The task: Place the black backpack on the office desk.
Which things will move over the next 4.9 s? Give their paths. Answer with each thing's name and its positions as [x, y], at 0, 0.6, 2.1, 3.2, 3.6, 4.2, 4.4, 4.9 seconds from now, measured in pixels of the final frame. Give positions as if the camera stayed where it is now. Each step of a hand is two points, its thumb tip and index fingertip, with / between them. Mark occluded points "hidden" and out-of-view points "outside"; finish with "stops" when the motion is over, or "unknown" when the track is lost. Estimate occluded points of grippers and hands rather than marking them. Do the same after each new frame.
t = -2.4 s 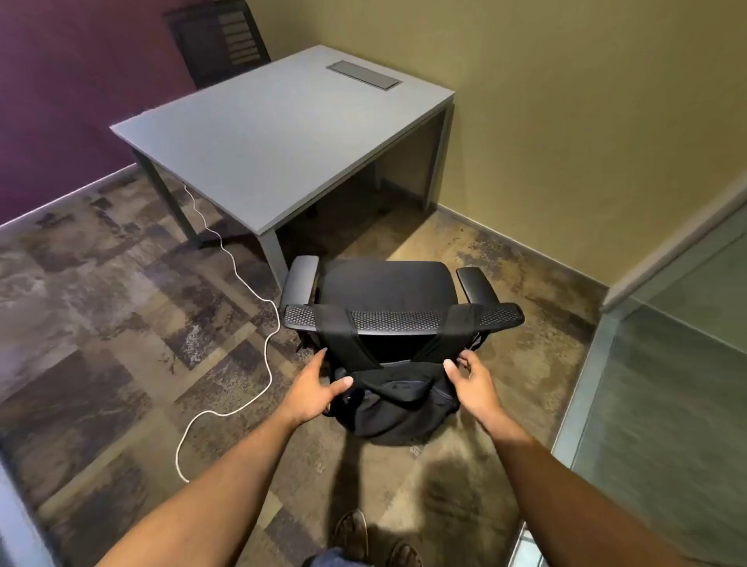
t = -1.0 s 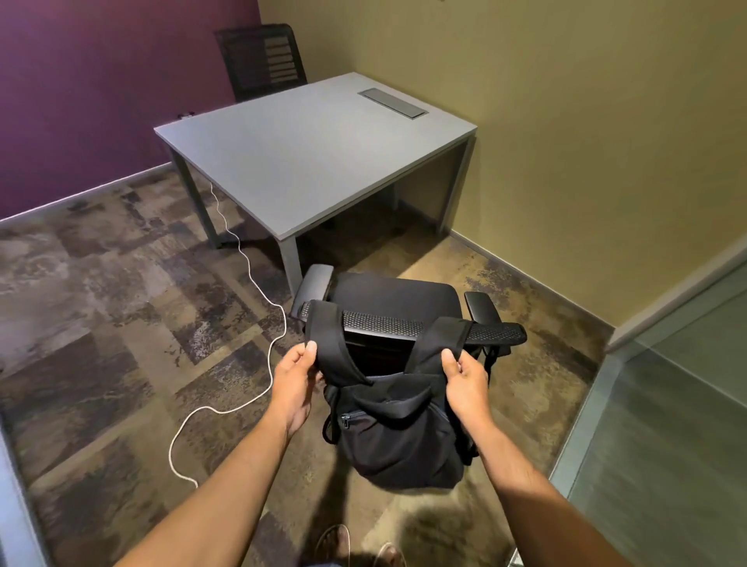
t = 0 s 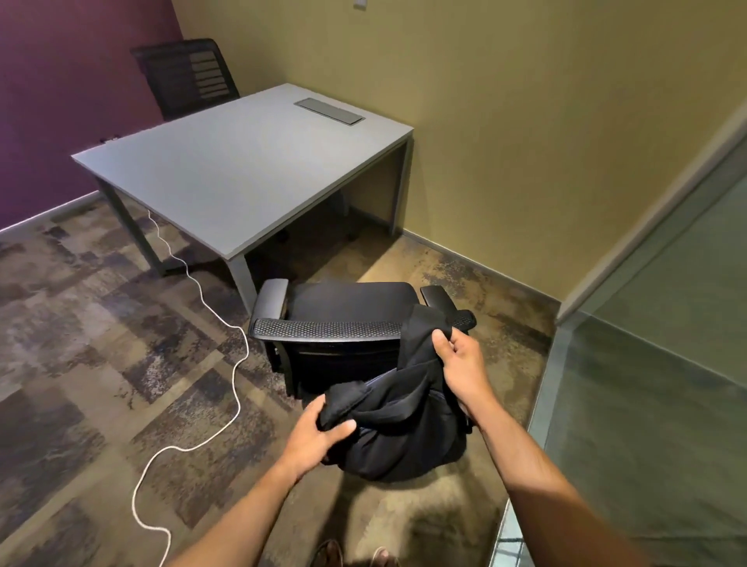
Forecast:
black backpack: [399, 416] [446, 412] [516, 428] [578, 251] [557, 202] [528, 158] [514, 144] [458, 92]
left hand: [354, 427]/[343, 401] [404, 390]/[413, 388] [507, 357]/[512, 365] [555, 207]/[549, 209] [532, 171]/[531, 169] [498, 136]/[498, 132] [482, 125]/[487, 118] [429, 70]/[430, 66]
right hand: [432, 332]/[422, 339] [527, 311]/[513, 315] [612, 431]/[613, 423] [647, 224]/[650, 219] [608, 177]/[611, 170] [551, 130]/[553, 125] [530, 117]/[533, 111] [474, 67]/[476, 61]

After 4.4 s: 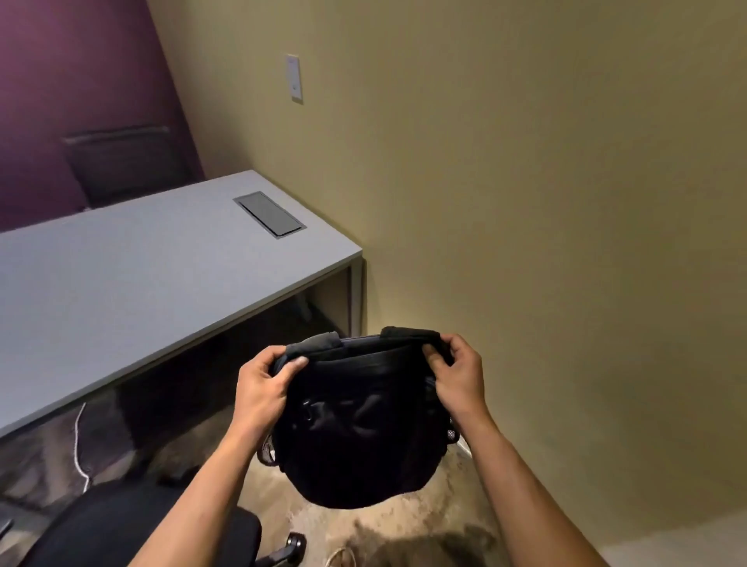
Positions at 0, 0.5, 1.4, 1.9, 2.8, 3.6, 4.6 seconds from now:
black backpack: [360, 419] [324, 239] [317, 142] [293, 145] [308, 164] [314, 171] [314, 152]
left hand: [305, 359]/[306, 352] [280, 219]/[280, 214] [268, 123]/[269, 119] [270, 118]/[271, 114] [313, 114]/[313, 118] [313, 148]/[303, 140] [289, 169]/[277, 166]
right hand: [423, 347]/[423, 343] [373, 213]/[372, 207] [342, 121]/[343, 121] [333, 132]/[333, 132] [354, 144]/[353, 142] [354, 155]/[355, 171] [309, 168]/[329, 155]

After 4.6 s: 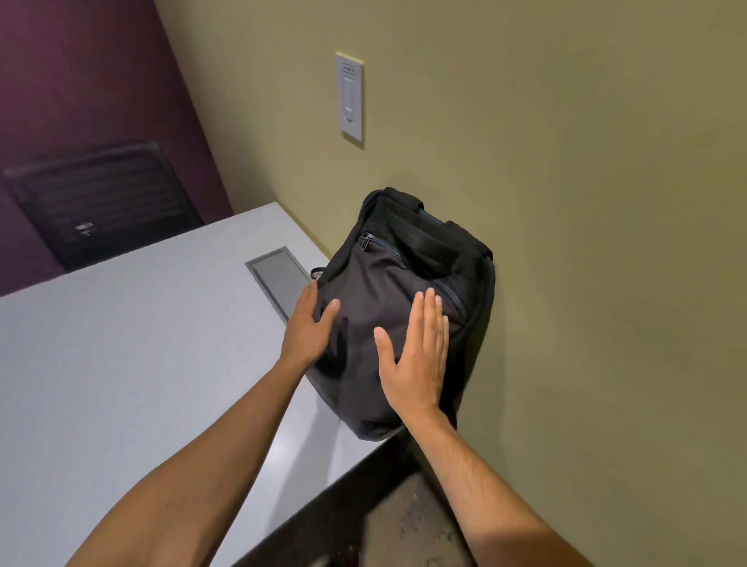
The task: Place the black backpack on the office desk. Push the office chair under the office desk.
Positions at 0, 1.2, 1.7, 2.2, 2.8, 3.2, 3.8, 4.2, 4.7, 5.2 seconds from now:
black backpack: [397, 310] [363, 359] stops
left hand: [336, 298]/[314, 279] outside unknown
right hand: [380, 327]/[423, 293] outside unknown

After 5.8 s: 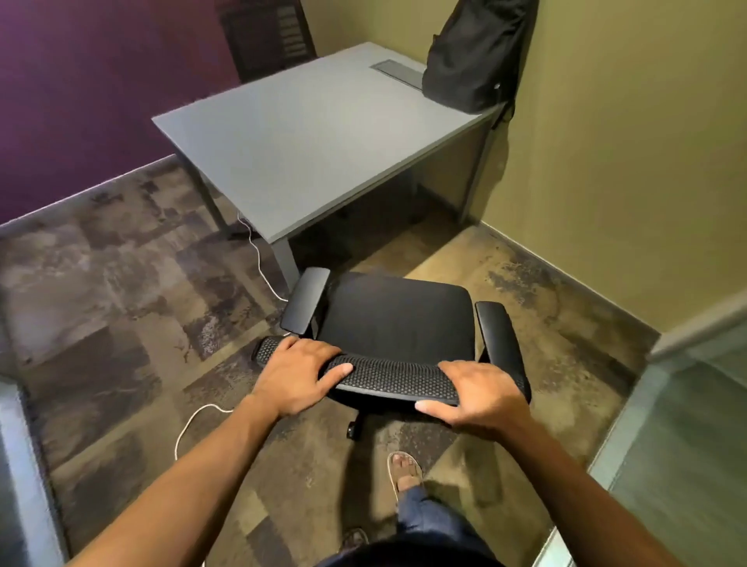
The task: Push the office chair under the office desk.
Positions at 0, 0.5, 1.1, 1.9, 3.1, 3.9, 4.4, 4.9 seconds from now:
black mesh-back office chair with armrests: [391, 357] [393, 347] [400, 316] [410, 279] [424, 229] [427, 211] [426, 201] [422, 200]
left hand: [348, 364]/[341, 353] [342, 376]/[335, 339] [363, 314]/[351, 292] [428, 250]/[403, 238] [460, 155]/[430, 163] [480, 128]/[449, 139] [479, 115]/[447, 127] [466, 112]/[434, 123]
right hand: [418, 401]/[439, 367] [412, 387]/[447, 359] [425, 320]/[460, 306] [478, 246]/[502, 244] [492, 151]/[486, 147] [503, 116]/[488, 116] [499, 105]/[482, 107] [486, 104]/[474, 106]

